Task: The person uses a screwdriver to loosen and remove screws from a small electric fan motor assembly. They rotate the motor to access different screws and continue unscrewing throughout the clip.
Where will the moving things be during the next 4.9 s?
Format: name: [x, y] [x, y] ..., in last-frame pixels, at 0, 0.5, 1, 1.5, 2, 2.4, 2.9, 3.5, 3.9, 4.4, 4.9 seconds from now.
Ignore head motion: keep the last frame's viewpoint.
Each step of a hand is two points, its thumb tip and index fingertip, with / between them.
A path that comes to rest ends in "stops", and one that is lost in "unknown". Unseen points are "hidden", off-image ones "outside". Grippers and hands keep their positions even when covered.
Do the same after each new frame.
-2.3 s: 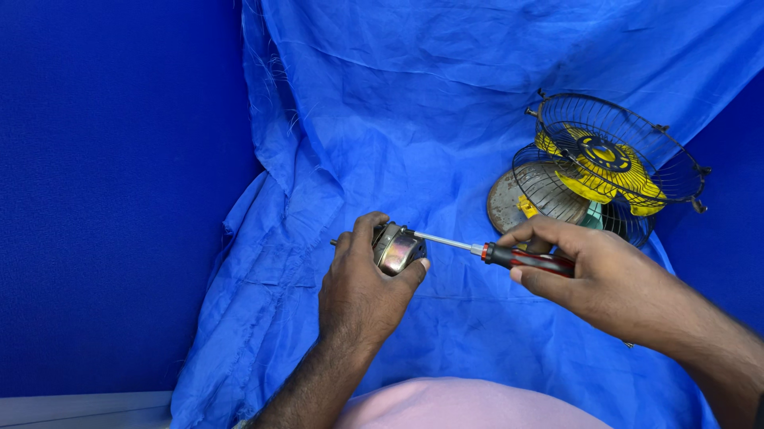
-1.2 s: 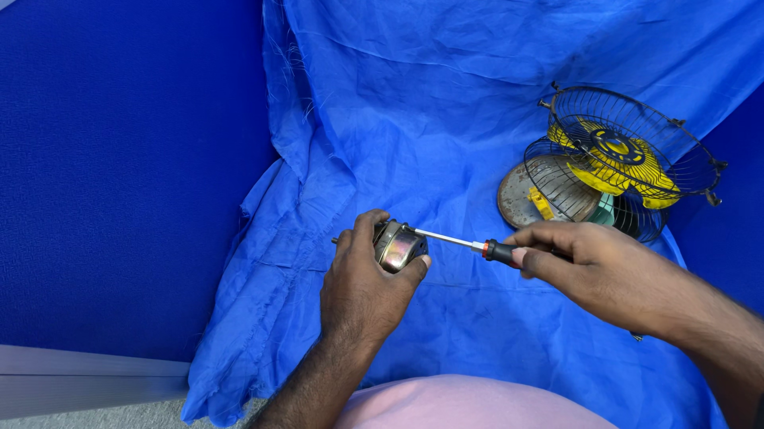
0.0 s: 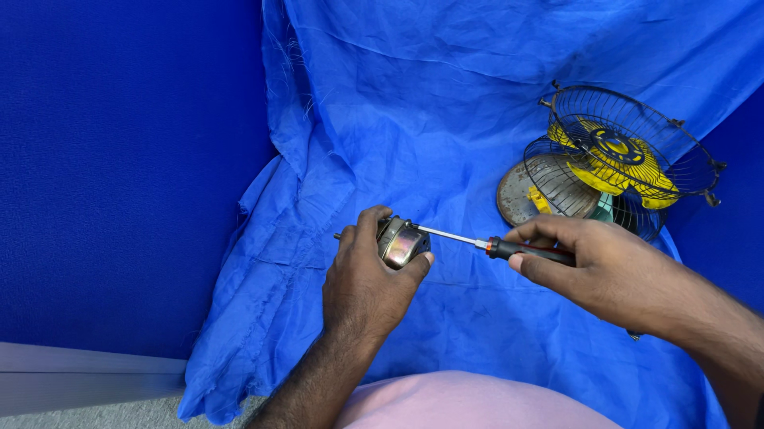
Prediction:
red and black screwdriver: [505, 249] [502, 253] [504, 253] [505, 252] [510, 255] [509, 267] [508, 273] [511, 273] [513, 270] [513, 263] [514, 259]
left hand: [428, 262]/[386, 211] [426, 264]/[382, 212] [429, 262]/[384, 209] [430, 259]/[386, 206] [429, 257]/[390, 200] [430, 258]/[391, 192] stops
right hand: [532, 273]/[524, 256] [519, 269]/[519, 273] [521, 266]/[518, 264] [525, 272]/[517, 259] [522, 278]/[517, 262] [520, 286]/[512, 281] [516, 295]/[508, 279] [520, 306]/[521, 276] [522, 304]/[522, 277] [519, 294]/[521, 261] [522, 292]/[517, 259]

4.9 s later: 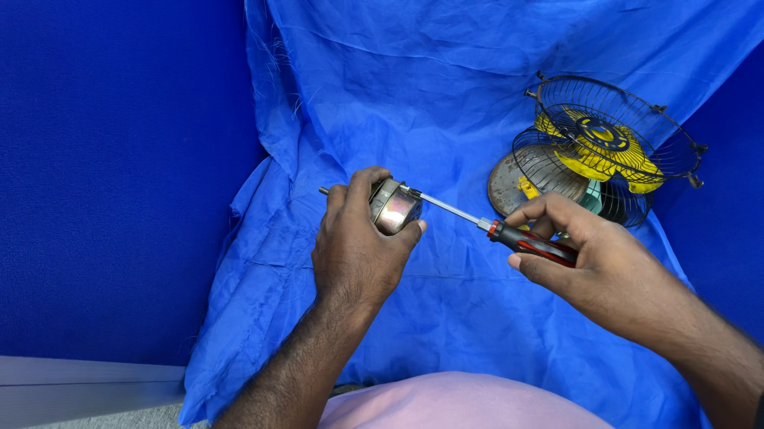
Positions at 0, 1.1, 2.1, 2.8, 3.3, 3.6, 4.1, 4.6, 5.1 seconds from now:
red and black screwdriver: [505, 234] [508, 241] [513, 242] [516, 246] [515, 248] [518, 247] [514, 252] stops
right hand: [514, 265]/[508, 234] [519, 252]/[508, 256] [519, 277]/[526, 246] [524, 260]/[524, 269] [527, 272]/[515, 259] [525, 269]/[522, 245] [519, 272]/[521, 275] [523, 271]/[509, 254] [518, 285]/[512, 251]

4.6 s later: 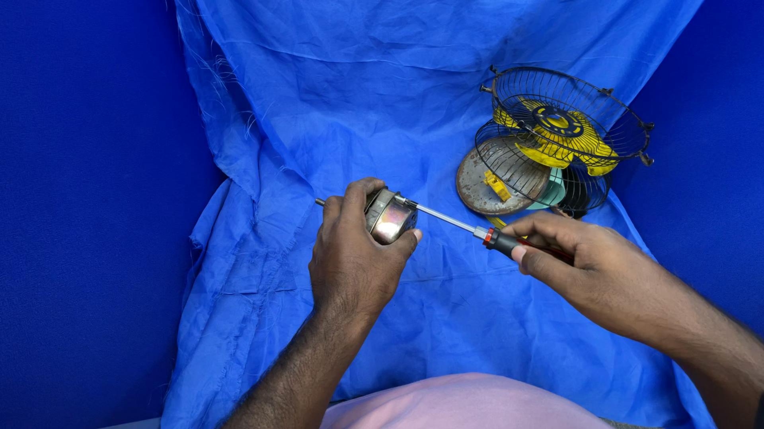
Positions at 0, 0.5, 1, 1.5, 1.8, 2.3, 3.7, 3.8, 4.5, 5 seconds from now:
small metal fan motor: [389, 217] [391, 217] [391, 216] [391, 216] [390, 214] [390, 216] [392, 221] [392, 222] [399, 255] [410, 217]
red and black screwdriver: [501, 242] [502, 243] [501, 240] [501, 239] [499, 238] [494, 240] [491, 244] [495, 248] [465, 305] [465, 305]
left hand: [417, 236]/[378, 182] [418, 237]/[380, 181] [416, 237]/[377, 183] [417, 238]/[377, 183] [416, 235]/[375, 179] [416, 236]/[371, 182] [419, 244]/[371, 186] [419, 243]/[369, 189] [427, 283]/[379, 220] [416, 241]/[420, 186]
right hand: [516, 259]/[499, 244] [512, 273]/[501, 242] [504, 268]/[497, 230] [500, 265]/[492, 226] [505, 256]/[496, 239] [496, 257]/[491, 235] [495, 261]/[482, 230] [502, 274]/[496, 240] [447, 275]/[446, 265] [457, 224]/[434, 221]

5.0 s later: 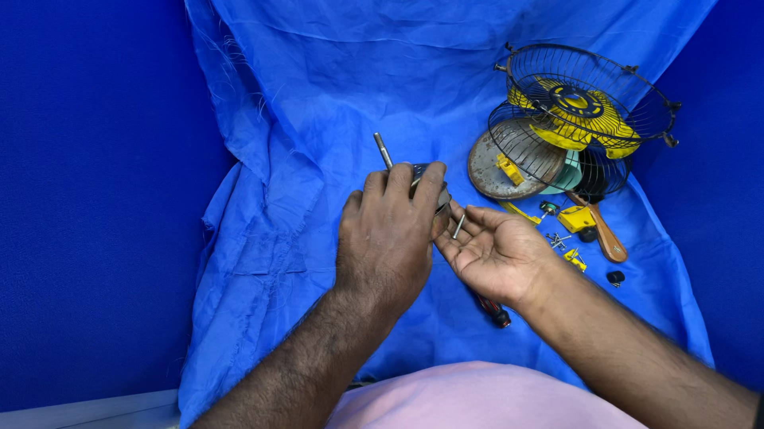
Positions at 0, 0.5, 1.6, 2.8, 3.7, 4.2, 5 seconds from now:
small metal fan motor: [423, 197] [411, 215] [398, 269] [402, 266] [428, 226] [424, 223] [421, 229]
long silver screw: [458, 225] [489, 252] hidden hidden hidden hidden hidden
left hand: [428, 221]/[433, 164] [436, 242]/[391, 183] [421, 281]/[379, 242] [420, 290]/[371, 241] [453, 255]/[393, 195] [441, 218]/[401, 184] [424, 207]/[411, 186]
right hand: [470, 203]/[447, 199] [489, 238]/[475, 231] [423, 245]/[423, 228] [530, 244]/[528, 244] [466, 208]/[423, 214] [465, 203]/[422, 214] [456, 224]/[447, 229]

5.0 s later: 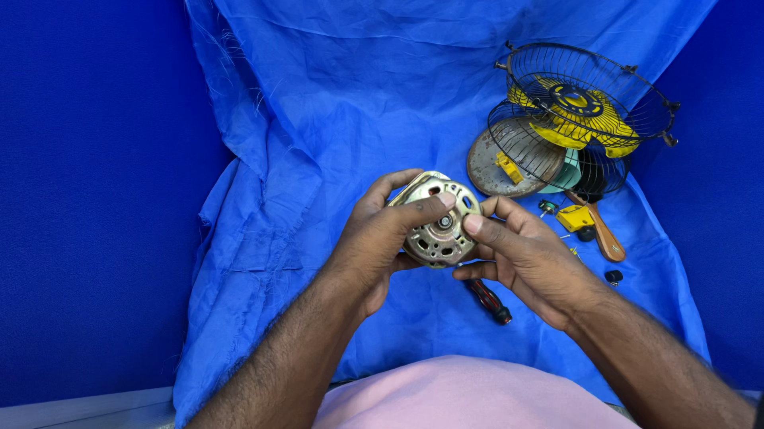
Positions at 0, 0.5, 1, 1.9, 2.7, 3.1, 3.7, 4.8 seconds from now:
small metal fan motor: [437, 220] [417, 253] [410, 231] [401, 214] stops
red and black screwdriver: [476, 287] [472, 278] [481, 235] [503, 256] [505, 252] [502, 250] [499, 250] [512, 235]
left hand: [443, 198]/[427, 177] [430, 234]/[396, 220] [437, 251]/[400, 189] [423, 238]/[394, 170] [418, 239]/[395, 175] [417, 235]/[390, 174] [416, 238]/[389, 176] [422, 235]/[389, 174]
right hand: [473, 216]/[462, 222] [469, 291]/[484, 270] [489, 234]/[468, 241] [521, 249]/[514, 275] [503, 267]/[500, 266] [510, 269]/[503, 254] [509, 252]/[509, 266] [518, 258]/[509, 237]

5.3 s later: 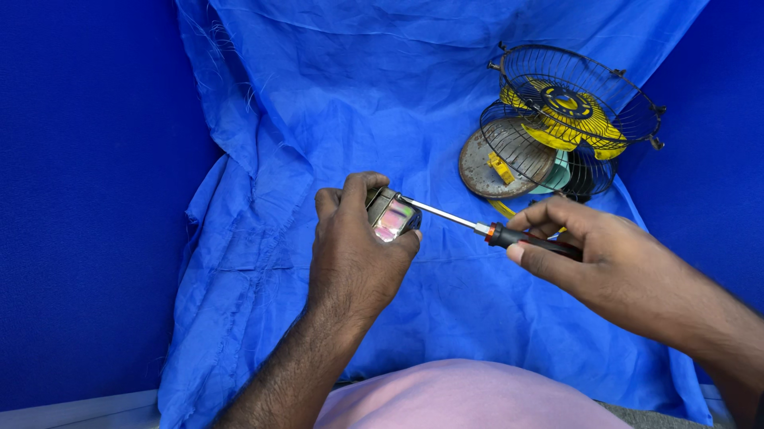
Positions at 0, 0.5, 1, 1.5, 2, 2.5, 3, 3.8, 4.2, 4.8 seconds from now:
small metal fan motor: [392, 216] [394, 216] [395, 216] [394, 214] [394, 215] [392, 212] [393, 211] [390, 211] [391, 218] [410, 251]
red and black screwdriver: [506, 237] [508, 239] [509, 239] [510, 236] [509, 237] [511, 230] [510, 232] [506, 232] [507, 236] [504, 190]
left hand: [414, 237]/[379, 175] [416, 237]/[380, 177] [418, 237]/[381, 175] [416, 235]/[381, 173] [416, 234]/[379, 173] [415, 233]/[378, 173] [415, 232]/[378, 171] [413, 232]/[376, 171] [413, 237]/[376, 176] [433, 234]/[380, 205]
right hand: [513, 256]/[507, 233] [521, 256]/[524, 257] [528, 251]/[516, 250] [532, 255]/[514, 242] [524, 256]/[512, 244] [523, 256]/[522, 237] [523, 261]/[522, 229] [518, 254]/[504, 229] [518, 257]/[506, 239] [556, 191]/[600, 133]

